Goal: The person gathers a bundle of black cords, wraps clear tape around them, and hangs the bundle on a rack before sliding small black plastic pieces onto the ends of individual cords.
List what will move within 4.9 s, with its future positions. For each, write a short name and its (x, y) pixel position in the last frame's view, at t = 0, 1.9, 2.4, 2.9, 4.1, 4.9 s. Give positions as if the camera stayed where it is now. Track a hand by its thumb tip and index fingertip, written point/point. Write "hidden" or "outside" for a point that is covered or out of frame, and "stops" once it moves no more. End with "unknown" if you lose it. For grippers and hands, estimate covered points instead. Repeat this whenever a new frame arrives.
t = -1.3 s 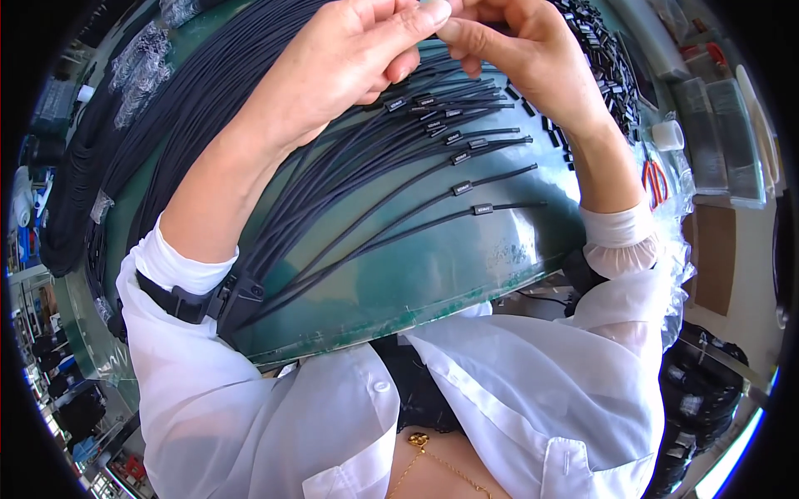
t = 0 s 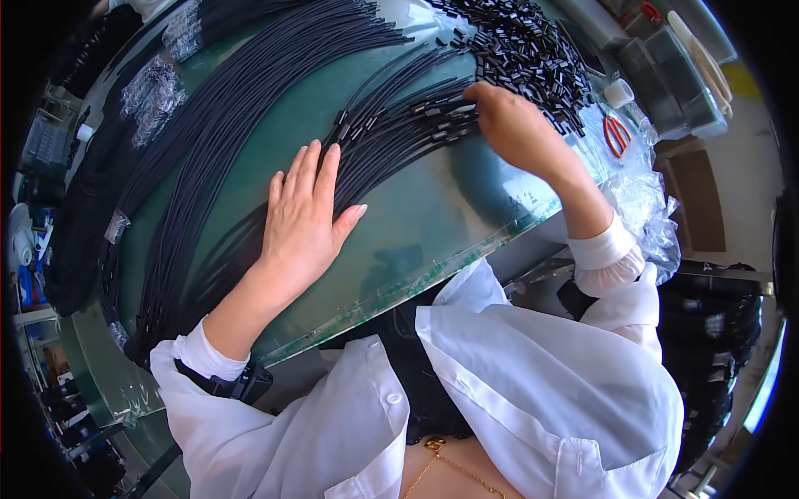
bundle of black cords: (293, 206) hidden (286, 218) (282, 212) (269, 199) (112, 241)
right hand: (475, 114)/(459, 96) (420, 92)/(395, 78) (463, 102)/(432, 86) (428, 138)/(373, 88) (436, 89)/(432, 71) unknown

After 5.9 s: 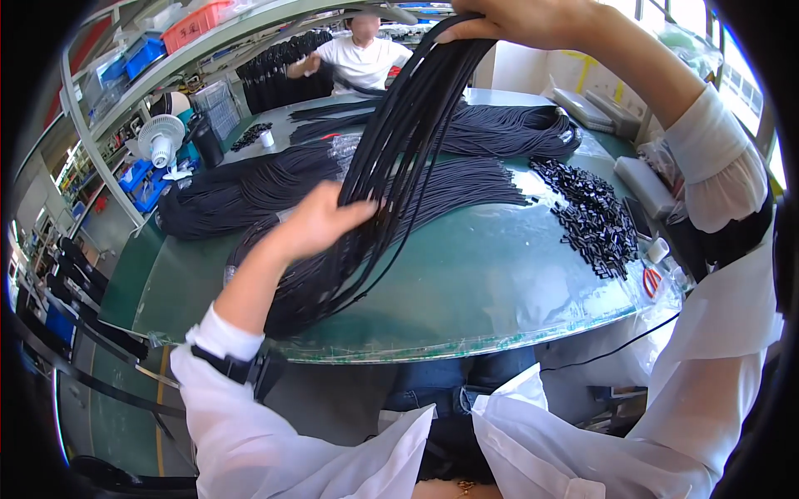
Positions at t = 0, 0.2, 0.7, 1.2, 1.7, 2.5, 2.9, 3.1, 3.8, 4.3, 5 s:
bundle of black cords: (381, 181) (379, 182) (401, 202) (387, 206) (367, 242) (402, 304) (377, 304) (367, 310) (362, 327) (347, 323) (352, 312)
left hand: (375, 207)/(379, 204) (365, 210)/(367, 190) (462, 127)/(462, 141) (373, 243)/(372, 231) (326, 301)/(315, 301) (357, 296)/(380, 275) (345, 295)/(369, 279) (325, 300)/(346, 287) (323, 320)/(338, 312) (289, 312)/(307, 306) (300, 310)/(333, 301)
right hand: (464, 43)/(486, 29) (455, 42)/(484, 35) (463, 55)/(510, 42) (495, 63)/(535, 56) (505, 81)/(527, 73) (565, 286)/(558, 269) (414, 306)/(418, 328) (411, 304)/(417, 325) (407, 308)/(400, 319) (407, 310)/(391, 311) (408, 292)/(402, 305)

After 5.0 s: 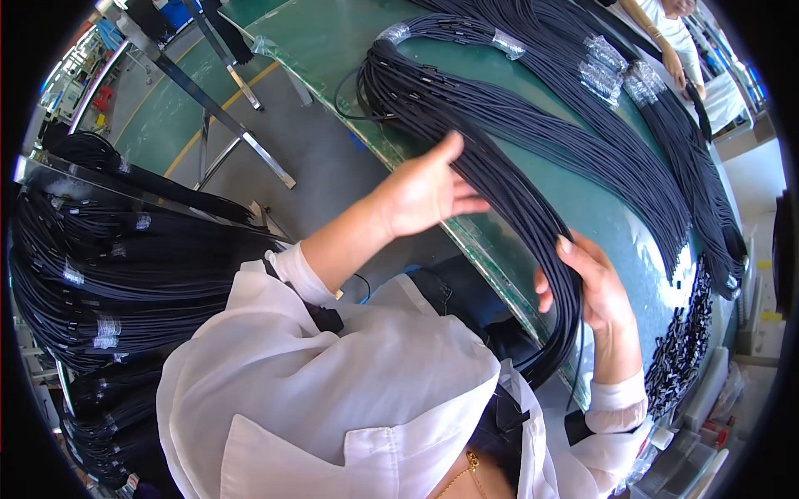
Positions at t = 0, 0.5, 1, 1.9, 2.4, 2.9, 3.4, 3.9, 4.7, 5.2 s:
bundle of black cords: (497, 181) (485, 174) (467, 172) (482, 173) (465, 173) (448, 161) (442, 161) (448, 161) (483, 182) (515, 158)
left hand: (449, 127)/(488, 152) (346, 91)/(355, 116) (422, 134)/(421, 180) (356, 99)/(366, 130) (395, 93)/(371, 123) (403, 93)/(443, 105) (396, 83)/(427, 91) (410, 111)/(426, 116) (424, 141)/(448, 131) (442, 156)/(466, 134)
right hand: (566, 229)/(541, 228) (537, 222)/(517, 232) (504, 199)/(484, 209) (521, 206)/(500, 210) (491, 169)/(468, 200) (475, 183)/(453, 209) (475, 189)/(454, 213) (480, 188)/(464, 208) (525, 287)/(515, 267) (661, 255)/(664, 239)

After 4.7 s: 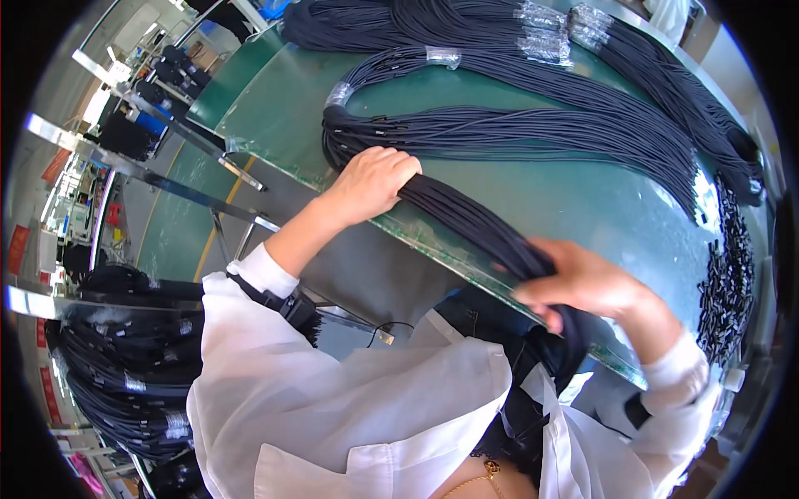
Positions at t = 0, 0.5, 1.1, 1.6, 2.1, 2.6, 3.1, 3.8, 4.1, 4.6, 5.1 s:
bundle of black cords: (456, 210) (485, 168) (521, 160) (527, 153) (563, 137) (564, 133) (544, 136) (549, 144) (549, 144) (490, 147) (505, 143)
roll of clear tape: (733, 380) (733, 380) (733, 380) (733, 380) (733, 380) (733, 380) (747, 334) (522, 196) (443, 193) (428, 194) (406, 215)
left hand: (397, 187)/(412, 171) (419, 194)/(429, 167) (424, 179)/(430, 120) (405, 172)/(410, 120) (397, 155)/(399, 133) (390, 153)/(395, 121) (398, 161)/(408, 131) (504, 149)/(500, 145) (418, 104)/(413, 112) (399, 170)/(414, 135) (396, 159)/(403, 130)
right hand: (523, 300)/(511, 281) (670, 197)/(668, 180) (461, 143)/(460, 114) (460, 158)/(461, 113) (561, 158)/(567, 124) (737, 260)/(744, 257) (743, 338)/(746, 336) (533, 214)/(523, 204) (449, 209)/(443, 205) (432, 210)/(431, 208) (417, 240)/(426, 221)

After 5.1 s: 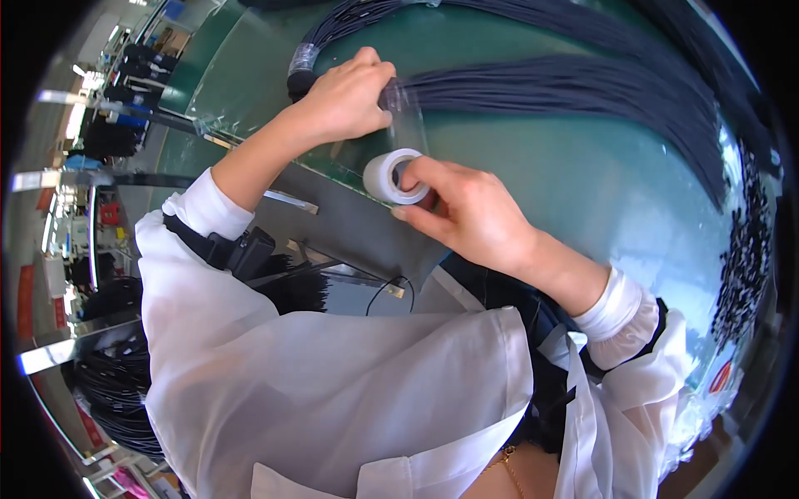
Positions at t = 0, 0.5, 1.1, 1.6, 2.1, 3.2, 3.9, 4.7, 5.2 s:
bundle of black cords: (506, 85) (524, 82) (530, 71) (534, 68) (530, 71) (488, 107) (497, 62) (588, 111) (525, 90)
roll of clear tape: (396, 177) (369, 170) (377, 154) (374, 134) (380, 174) (414, 70) (382, 146) (414, 101) (399, 154)
left hand: (378, 114)/(382, 79) (371, 99)/(362, 84) (378, 91)/(372, 80) (389, 95)/(382, 80) (383, 93)/(382, 55) (412, 125)/(408, 103) (385, 88)/(377, 63) (394, 156)/(367, 92) (381, 112)/(361, 80)
right hand: (408, 209)/(417, 186) (390, 208)/(398, 182) (394, 194)/(399, 156) (382, 166)/(391, 129) (381, 207)/(392, 180) (400, 58)/(407, 61) (413, 187)/(386, 167) (398, 75)/(412, 86) (443, 186)/(415, 174)

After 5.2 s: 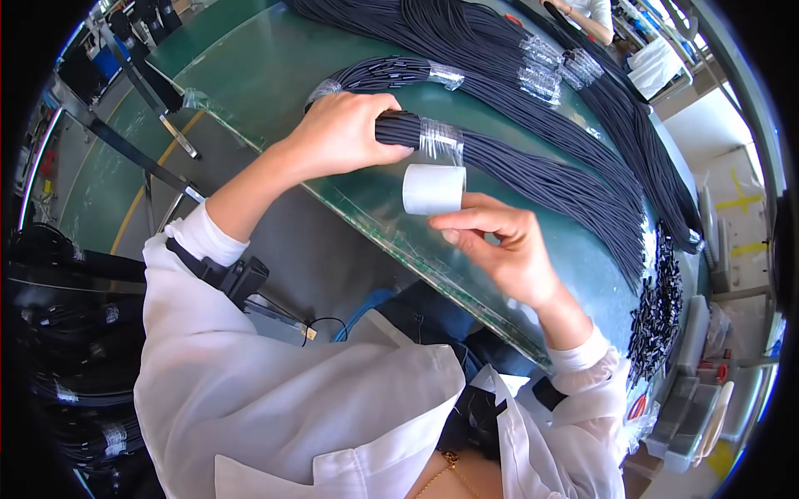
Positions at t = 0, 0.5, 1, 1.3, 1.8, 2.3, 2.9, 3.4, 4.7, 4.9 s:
bundle of black cords: (524, 171) (467, 188) (563, 193) (533, 174) (486, 201) (489, 198) (502, 206) (523, 208) (523, 170) (517, 165)
roll of clear tape: (433, 188) (426, 157) (442, 152) (446, 168) (415, 148) (429, 135) (432, 164) (437, 164) hidden hidden
left hand: (397, 150)/(389, 116) (384, 201)/(380, 166) (399, 179)/(390, 147) (411, 159)/(401, 130) (393, 199)/(394, 160) (394, 191)/(398, 153) (390, 204)/(386, 168) (379, 204)/(384, 170) (386, 154)/(406, 130) (376, 149)/(395, 126)
right hand: (452, 224)/(433, 209) (450, 229)/(445, 207) (453, 158)/(441, 130) (451, 202)/(447, 186) (425, 126)/(433, 124) (442, 123)/(430, 109) (449, 253)/(444, 232) (424, 178)/(425, 135) (666, 393)/(670, 392) (661, 388)/(666, 388)

